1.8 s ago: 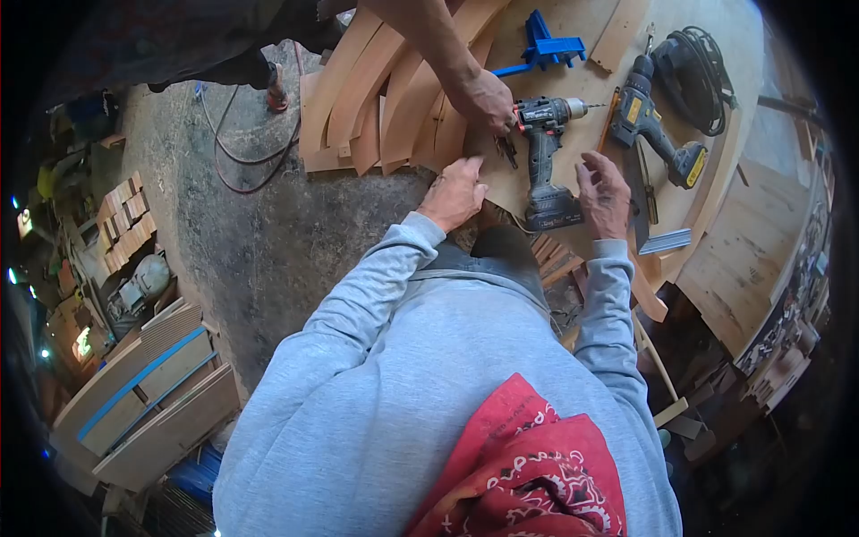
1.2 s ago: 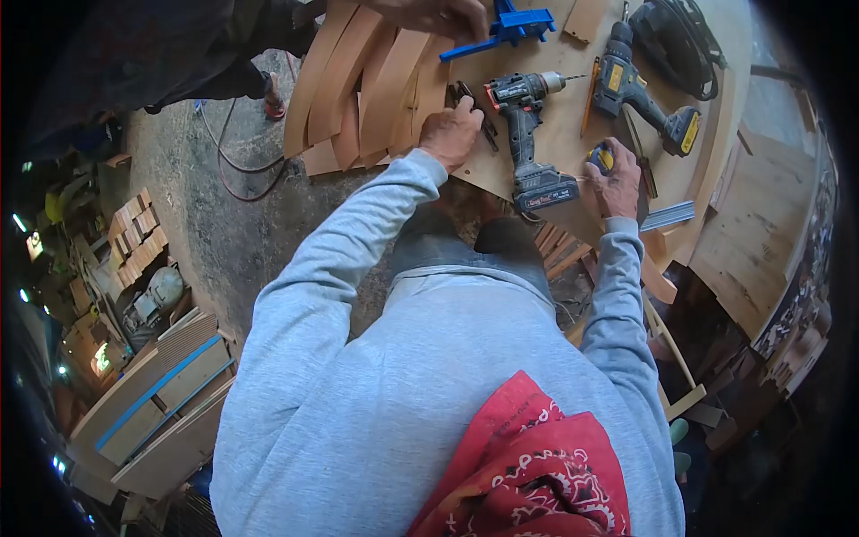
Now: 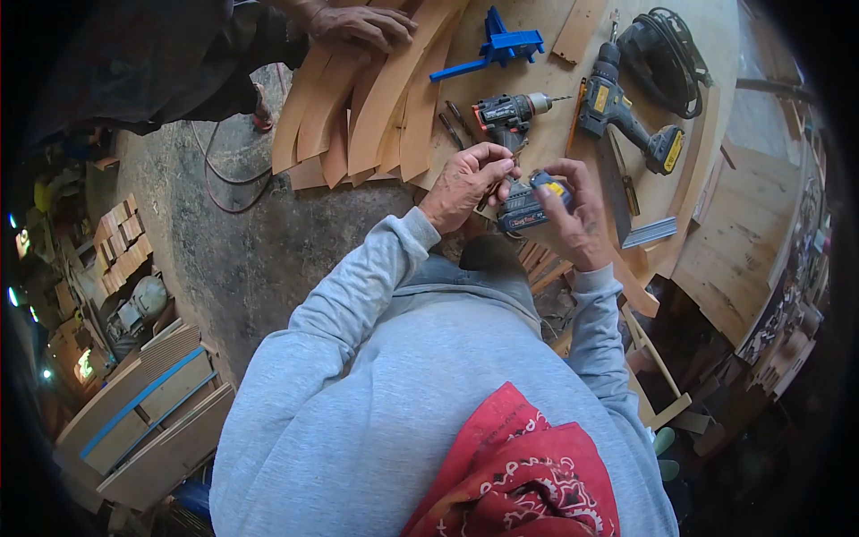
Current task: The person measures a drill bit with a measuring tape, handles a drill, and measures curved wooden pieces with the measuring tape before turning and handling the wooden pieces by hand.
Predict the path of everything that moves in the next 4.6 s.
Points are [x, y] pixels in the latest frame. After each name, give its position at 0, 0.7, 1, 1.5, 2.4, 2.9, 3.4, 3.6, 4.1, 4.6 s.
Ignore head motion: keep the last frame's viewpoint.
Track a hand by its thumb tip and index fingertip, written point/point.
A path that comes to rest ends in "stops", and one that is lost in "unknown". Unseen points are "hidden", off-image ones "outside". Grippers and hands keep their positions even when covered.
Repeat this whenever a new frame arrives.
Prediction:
blue and yellow tape measure: [550, 191] [570, 218] [572, 189] [552, 179] [536, 166] stops
large gold drill bit: [494, 188] [466, 158] [484, 177] [483, 188] stops
left hand: [507, 162]/[512, 160] [466, 147]/[472, 148] [488, 164]/[495, 162] stops
right hand: [540, 190]/[548, 170] [559, 225]/[562, 200] [561, 187]/[563, 168] [542, 179]/[542, 158] [526, 168]/[526, 147] stops

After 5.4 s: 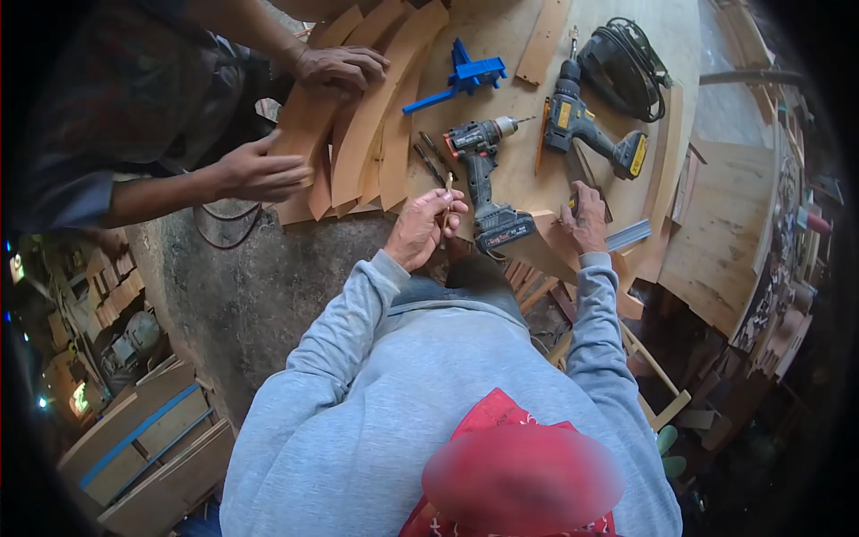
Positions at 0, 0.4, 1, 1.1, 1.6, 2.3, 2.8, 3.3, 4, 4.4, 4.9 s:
large gold drill bit: [446, 205] [474, 178] [535, 147] [537, 148] [541, 134] [493, 131] [495, 149] [510, 160] [561, 202] [560, 174] [525, 177]
blue plastic doweling jig: [470, 72] [470, 72] [481, 68] [483, 69] [472, 54] [467, 119] [476, 131] [455, 110] [492, 71] [489, 68] [480, 72]
left hand: [447, 195]/[459, 196] [488, 146]/[495, 141] [494, 50]/[448, 65] [493, 53]/[450, 65] [453, 27]/[463, 50] [424, 99]/[473, 104] [431, 114]/[470, 115] [414, 91]/[459, 94] [492, 54]/[463, 71] [478, 66]/[453, 58] [491, 205]/[489, 192]
right hand: [566, 206]/[577, 182] [484, 180]/[480, 172] [534, 170]/[536, 167] [536, 170]/[539, 170] [563, 158]/[562, 147] [519, 161]/[526, 143] [503, 172]/[512, 166] [533, 191]/[538, 186] [580, 227]/[568, 224] [574, 195]/[566, 191] [545, 192]/[543, 184]

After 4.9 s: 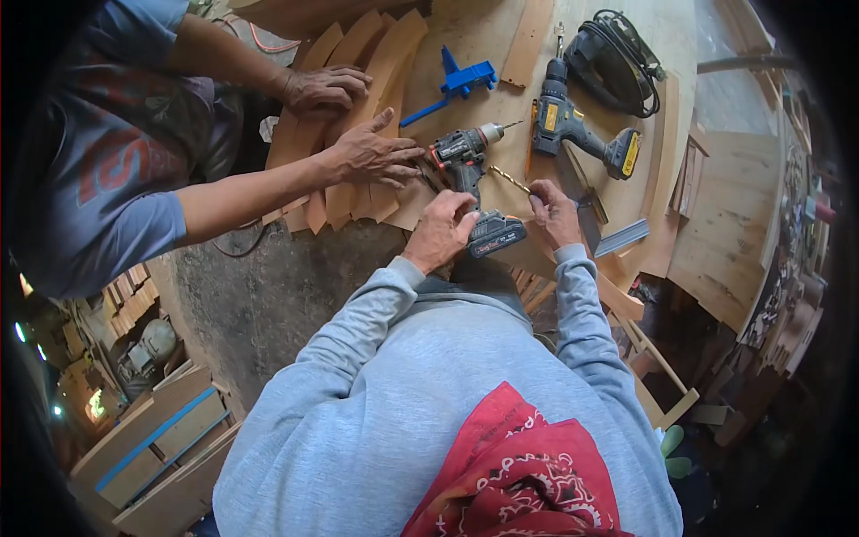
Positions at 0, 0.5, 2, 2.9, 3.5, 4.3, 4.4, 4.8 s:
large gold drill bit: [514, 183] hidden [505, 210] stops
black and red cordless drill: [462, 156] [462, 156] [532, 267] [500, 252] [487, 255] [501, 253] [503, 258] [538, 262]
thin dark drill bit: [513, 124] [513, 124] [500, 176] [474, 180] [465, 187] [491, 197] [487, 198] [459, 143]
left hand: [475, 216]/[474, 202] [440, 218]/[438, 209] [528, 194]/[534, 217] [509, 194]/[507, 202] [501, 201]/[497, 205] [494, 188]/[499, 196] [485, 178]/[492, 185] [485, 150]/[485, 137]
right hand: [534, 197]/[533, 189] [456, 188]/[483, 161] [496, 265]/[516, 247] [480, 254]/[502, 239] [469, 259]/[493, 251] [479, 263]/[508, 244] [479, 266]/[509, 246] [509, 271]/[532, 256]

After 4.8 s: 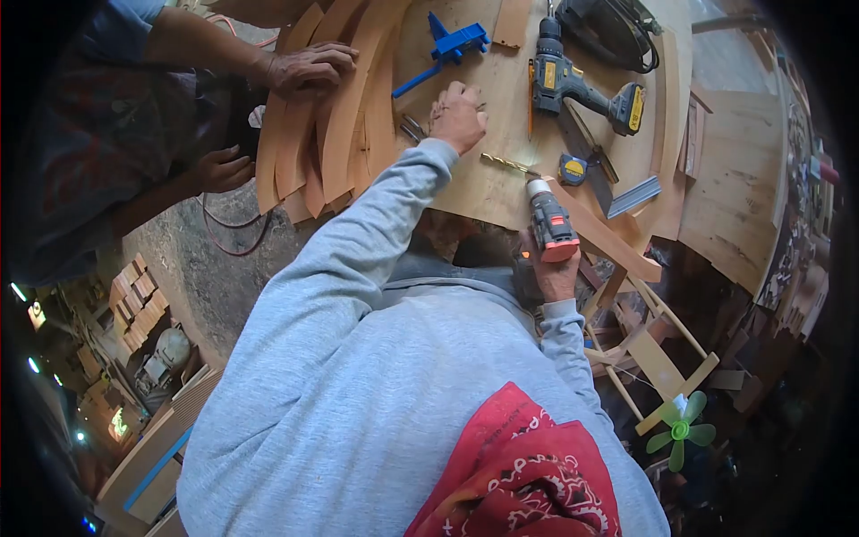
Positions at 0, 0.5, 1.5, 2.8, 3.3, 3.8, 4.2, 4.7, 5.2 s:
large gold drill bit: [509, 164] [518, 166] [395, 187] [397, 117] [403, 99] [417, 114] [428, 121] [436, 120] [459, 102]
black and red cordless drill: [552, 224] [588, 231] [568, 232] [508, 227] [515, 220] [508, 221] [506, 226] [500, 232] [494, 227]
thin dark drill bit: [456, 109] [449, 89] stops
left hand: [484, 114]/[483, 100] [510, 168]/[507, 163] [447, 160]/[473, 159] [432, 91]/[455, 105] [439, 87]/[467, 103] [443, 96]/[471, 116] [449, 106]/[474, 126] [449, 107]/[477, 133] [470, 107]/[489, 133]
right hand: [522, 237]/[544, 219] [566, 239]/[570, 224] [572, 260]/[539, 226] [469, 226]/[488, 209] [486, 221]/[505, 199] [487, 222]/[519, 206] [478, 242]/[520, 214] [473, 232]/[507, 199] [483, 231]/[504, 197]

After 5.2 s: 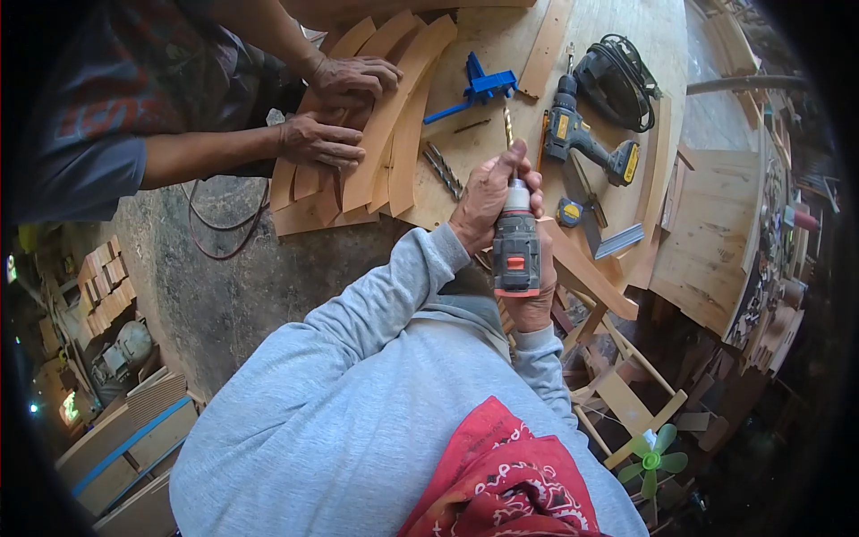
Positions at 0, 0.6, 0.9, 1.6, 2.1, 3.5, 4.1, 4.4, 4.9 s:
large gold drill bit: [510, 137] [511, 121] [554, 110] [576, 119] stops
black and red cordless drill: [517, 250] [520, 222] [554, 188] [572, 186] stops
short curved wooden piece: [582, 270] [582, 270] [582, 270] [586, 247] [588, 261] [554, 257] stops
arched wooden slat: [385, 109] [385, 109] [385, 109] [385, 109] [385, 109] [393, 103] [418, 92] [412, 94] [406, 100]
left hand: [517, 143]/[525, 168] [531, 139]/[531, 155] [459, 124]/[448, 114] [526, 248]/[549, 209] [536, 259]/[553, 228] [440, 97]/[424, 66] [449, 74]/[440, 44] [447, 77]/[436, 37] [427, 71]/[428, 36]
right hand: [501, 254]/[523, 226] [506, 235]/[530, 200] [554, 211]/[569, 160] [587, 206]/[587, 162] [555, 268]/[572, 233] [538, 257]/[536, 212] [541, 246]/[558, 215] [545, 242]/[556, 217] [595, 236]/[605, 223]

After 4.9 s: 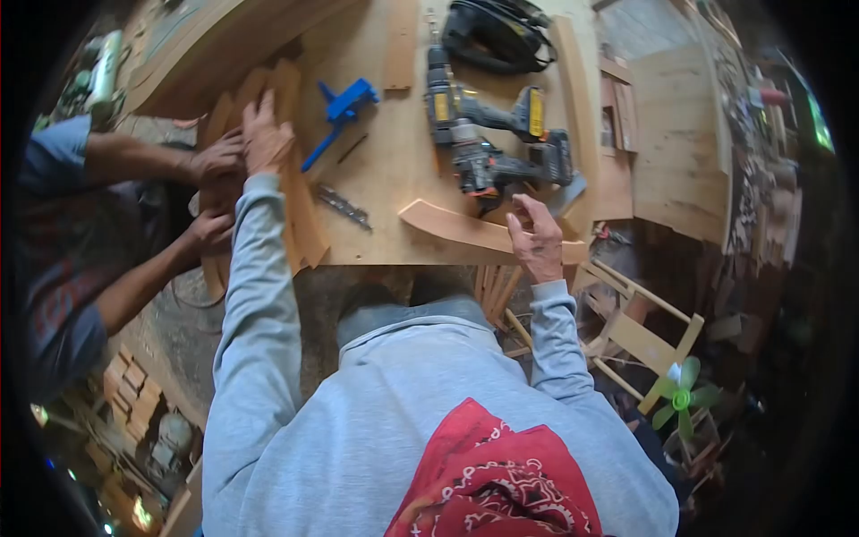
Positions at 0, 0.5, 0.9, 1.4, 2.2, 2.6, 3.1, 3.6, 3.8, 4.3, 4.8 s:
arched wooden slat: [282, 154] [273, 182] stops
long curved wooden leg: [582, 118] [582, 118] [580, 121] [601, 147] [295, 437] [321, 397] [324, 398] [334, 363] [338, 339] [333, 324] [332, 298]
left hand: [282, 122]/[268, 89] [356, 211]/[344, 189] [412, 289]/[410, 275] [396, 286]/[392, 269] [378, 380]/[367, 368] [357, 366]/[342, 341] [379, 339]/[364, 309] [374, 327]/[360, 305] [375, 324]/[359, 302] [383, 299]/[363, 273] [401, 225]/[374, 212]
right hand: [515, 215]/[522, 196] [589, 196]/[603, 190] [580, 157]/[599, 149] [610, 170]/[611, 168] [433, 377]/[421, 346] [353, 454]/[325, 445] [346, 373]/[356, 317] [364, 358]/[359, 323] [379, 347]/[382, 317] [382, 341]/[382, 303] [377, 314]/[399, 260]

